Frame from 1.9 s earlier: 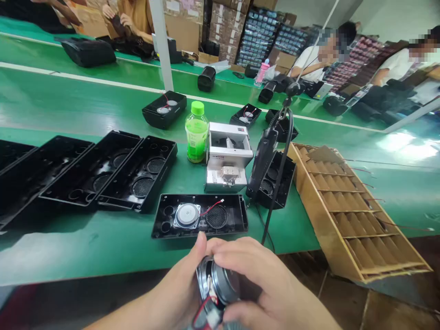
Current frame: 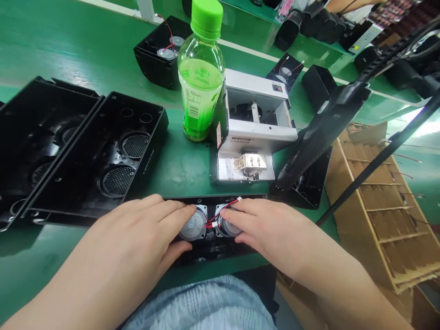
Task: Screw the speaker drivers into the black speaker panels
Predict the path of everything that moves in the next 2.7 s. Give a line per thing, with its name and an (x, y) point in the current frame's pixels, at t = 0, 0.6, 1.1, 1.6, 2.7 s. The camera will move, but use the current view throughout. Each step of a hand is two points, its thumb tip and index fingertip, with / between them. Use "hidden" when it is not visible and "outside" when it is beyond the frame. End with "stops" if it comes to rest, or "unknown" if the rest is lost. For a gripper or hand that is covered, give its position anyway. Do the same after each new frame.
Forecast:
black electric screwdriver: (322, 138) (322, 138) (321, 135) (356, 137) hidden
right hand: (241, 233)/(223, 219) (254, 239)/(236, 223) (349, 150)/(349, 125) (321, 151)/(332, 141) unknown

